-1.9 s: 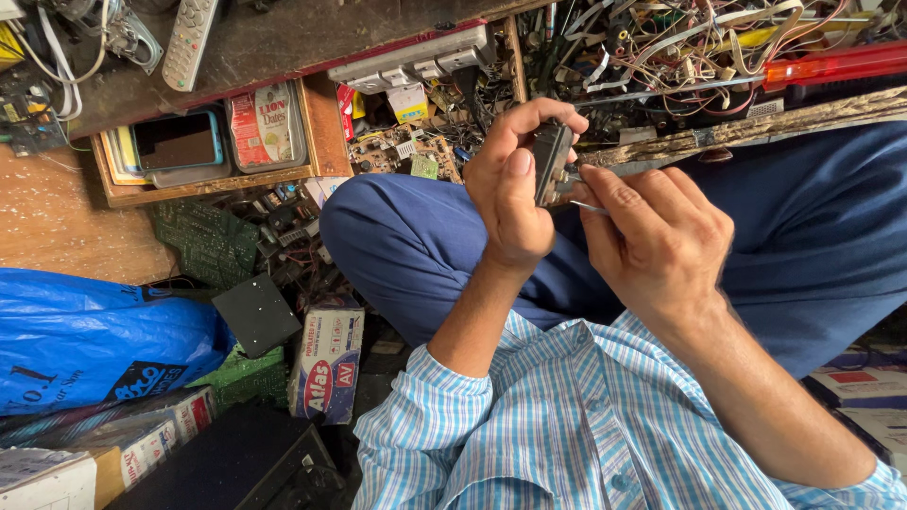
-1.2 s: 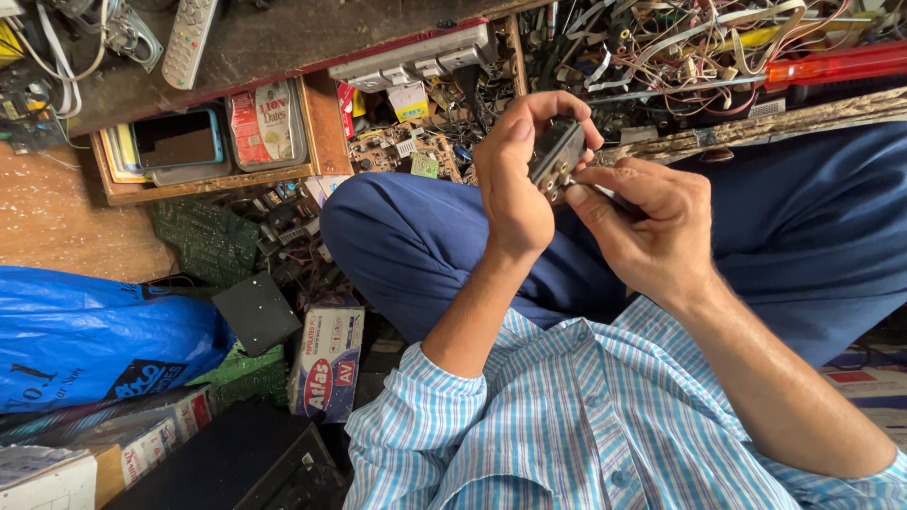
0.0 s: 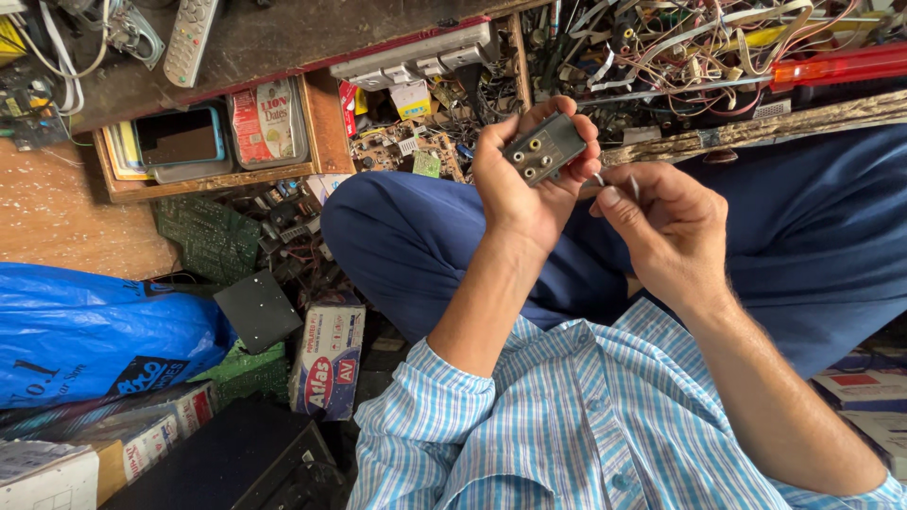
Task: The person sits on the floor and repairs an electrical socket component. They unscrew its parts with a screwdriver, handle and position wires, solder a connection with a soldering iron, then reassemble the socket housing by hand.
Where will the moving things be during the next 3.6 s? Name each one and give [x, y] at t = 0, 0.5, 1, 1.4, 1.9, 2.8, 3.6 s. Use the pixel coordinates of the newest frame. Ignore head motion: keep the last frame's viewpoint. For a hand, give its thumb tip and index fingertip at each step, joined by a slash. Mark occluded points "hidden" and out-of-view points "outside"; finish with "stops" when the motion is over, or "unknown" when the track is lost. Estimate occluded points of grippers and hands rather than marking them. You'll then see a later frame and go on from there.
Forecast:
dark multi-plug socket adapter: [546, 147] [560, 152] [559, 133] [578, 140] [582, 165] [592, 156] [453, 105]
metal tweezers: [618, 184] [624, 201] [655, 173] [621, 178] [612, 202] hidden [576, 51]
left hand: [512, 116]/[565, 104] [514, 121]/[570, 111] [550, 102]/[568, 74] [550, 116]/[588, 95] [570, 159]/[591, 126] [600, 168]/[596, 123] [419, 94]/[447, 63]
right hand: [607, 194]/[606, 179] [600, 193]/[605, 183] [643, 167]/[631, 165] [640, 181]/[640, 168] [615, 181]/[617, 172] [630, 195]/[623, 172] [575, 68]/[586, 60]

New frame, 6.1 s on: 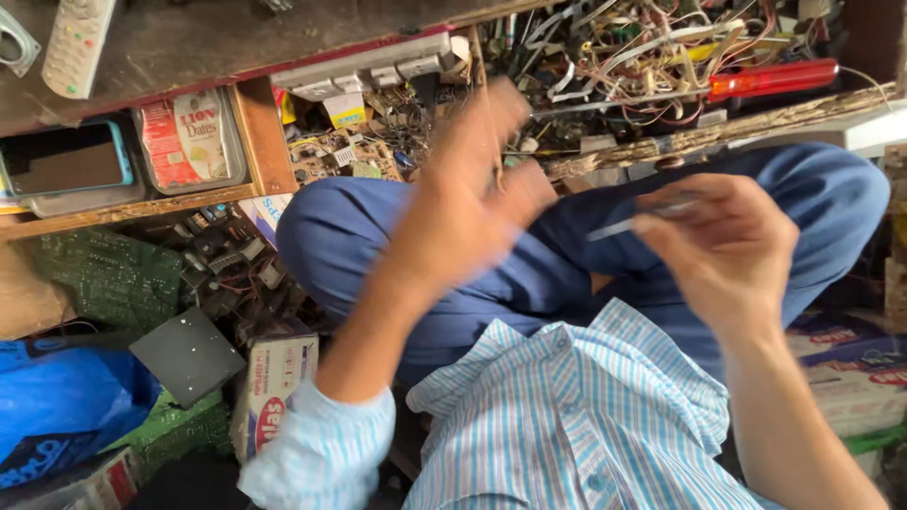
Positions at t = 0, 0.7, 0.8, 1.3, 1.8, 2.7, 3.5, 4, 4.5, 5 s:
metal tweezers: [645, 217] [389, 87] [355, 57] [273, 45] [267, 41] [281, 54] [284, 41] [268, 49] [280, 45] [284, 45]
long red-handled screwdriver: [706, 91] [713, 78] [694, 79] [592, 81] [468, 84] [379, 100] [395, 97] [411, 103] [420, 100] [349, 72]
left hand: [523, 173]/[495, 102] [379, 108]/[396, 104] [352, 86]/[365, 84] [271, 67]/[301, 85] [262, 41]/[294, 51] [275, 61]/[302, 74] [287, 88]/[265, 53] [268, 68]/[260, 66] [270, 58]/[302, 81] [273, 58]/[307, 83]
right hand: [640, 225]/[667, 194] [721, 117]/[718, 92] [720, 139]/[719, 117] [740, 208]/[740, 200] [507, 122]/[510, 102] [415, 126]/[395, 83] [437, 128]/[421, 73] [425, 131]/[422, 92] [450, 132]/[433, 59] [399, 95]/[370, 52]

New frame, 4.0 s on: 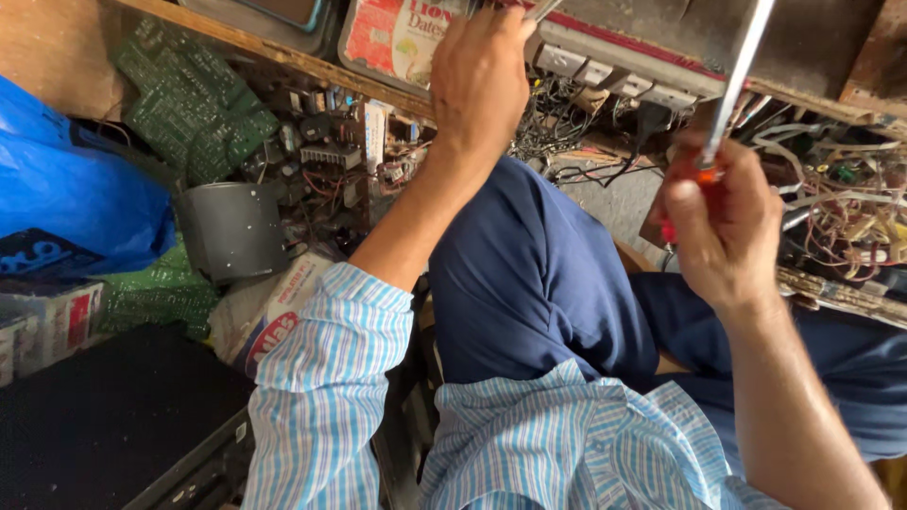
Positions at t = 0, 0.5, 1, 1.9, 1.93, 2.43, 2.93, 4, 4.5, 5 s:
metal tweezers: [539, 11] [535, 9] [540, 12] [535, 18] [534, 20] [529, 21] [533, 11] [517, 16] [518, 8] [522, 7]
long red-handled screwdriver: [707, 156] [698, 153] [662, 95] [671, 103] [662, 95] [700, 123] [698, 162] outside outside outside
left hand: [527, 27]/[516, 20] [521, 16]/[526, 51] [525, 18]/[529, 56] [521, 27]/[526, 66] [522, 29]/[526, 69] [522, 35]/[514, 46] [521, 34]/[506, 30] [522, 22]/[504, 20] [524, 19]/[501, 8] [520, 21]/[496, 17]
right hand: [682, 181]/[695, 144] [680, 188]/[723, 122] [668, 133]/[681, 84] [659, 130]/[664, 88] [656, 133]/[660, 92] [693, 156]/[704, 100] [690, 199]/[706, 144] outside unknown

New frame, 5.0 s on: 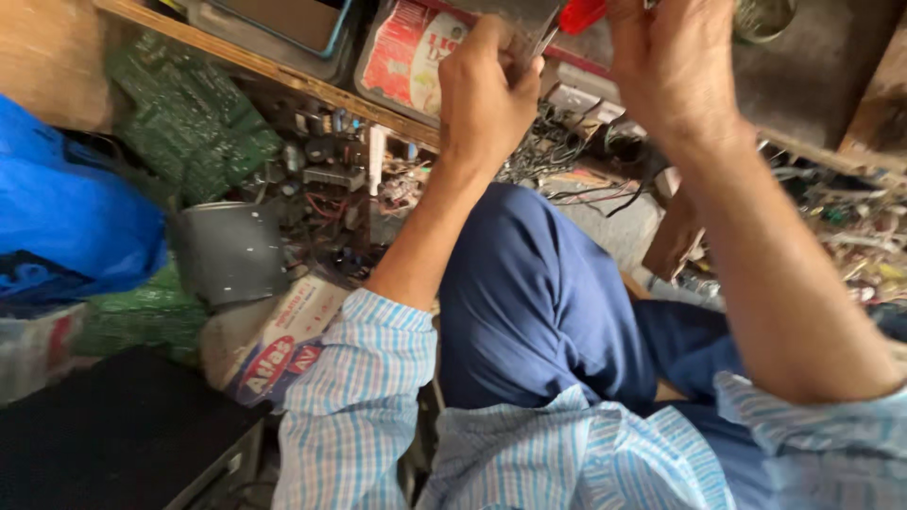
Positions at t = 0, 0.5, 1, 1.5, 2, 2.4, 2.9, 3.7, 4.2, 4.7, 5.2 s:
metal tweezers: [540, 42] [545, 66] [548, 63] [558, 61] [562, 72] [568, 71] [556, 54] [573, 50] [572, 56] stops
long red-handled screwdriver: [587, 13] [696, 36] [686, 36] [677, 36] [669, 37] [664, 30] [632, 25] [609, 14] [633, 17] [601, 22] hidden
left hand: [537, 55]/[514, 51] [551, 66]/[533, 65] [559, 67]/[531, 63] [560, 67]/[539, 60] [582, 82]/[564, 72] [586, 80]/[551, 106] [556, 56]/[544, 87] [565, 68]/[544, 79] [560, 57]/[544, 88] [554, 60]/[539, 92] [561, 69]/[545, 89]
right hand: outside [703, 45]/[734, 14] outside/[709, 34] unknown

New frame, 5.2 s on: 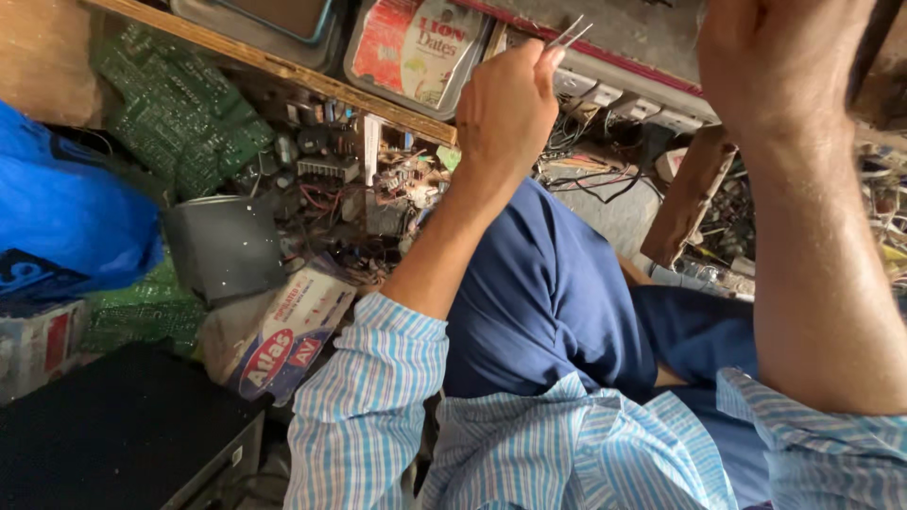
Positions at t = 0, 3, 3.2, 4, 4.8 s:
metal tweezers: [563, 40] [581, 28] [584, 26] [405, 184] [452, 32]
left hand: [553, 49]/[537, 71] [561, 71]/[552, 61] [556, 69]/[555, 55] [396, 182]/[407, 175] outside
right hand: outside/[733, 0] outside outside [899, 292]/outside [731, 225]/[716, 208]

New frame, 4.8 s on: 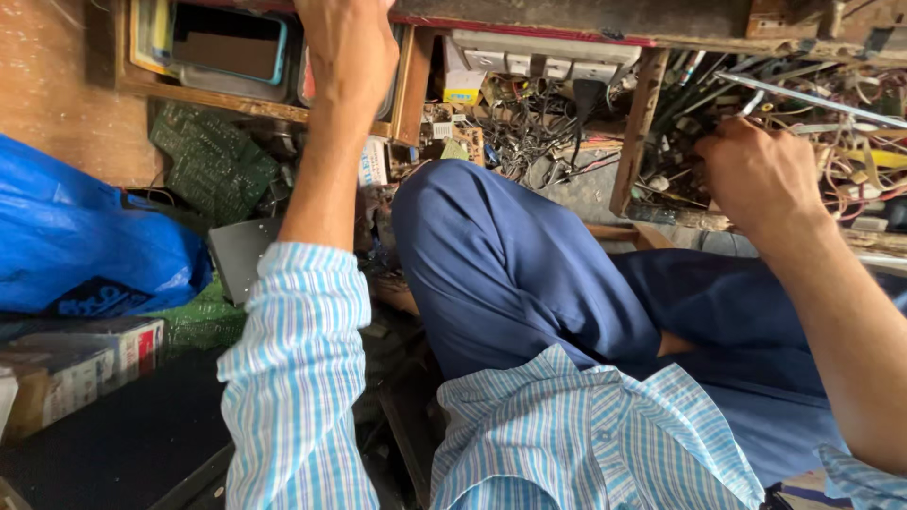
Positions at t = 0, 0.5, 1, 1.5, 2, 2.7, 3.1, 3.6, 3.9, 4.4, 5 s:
dark multi-plug socket adapter: hidden hidden hidden [621, 138] [621, 179] [643, 245] [638, 205] [623, 177] [634, 177] hidden hidden
metal tweezers: [357, 41] outside stops
wooden drawer full of wires and parts: [822, 149] [822, 149] [822, 149] [822, 149] [822, 149] [822, 149] [822, 149] [832, 171] [827, 169] [833, 181] [844, 162]
tangled bunch of wires: [833, 135] [834, 136] [850, 148] [831, 140] [858, 170] stops
right hand: [718, 165]/[700, 151] [726, 170]/[736, 167] [799, 157]/[807, 143] [760, 177]/[751, 166] [836, 169]/[827, 139] [769, 279]/[767, 260] [740, 274]/[782, 255] [745, 243]/[778, 227] [743, 245]/[770, 227] [734, 247]/[756, 237] [741, 208]/[760, 193]

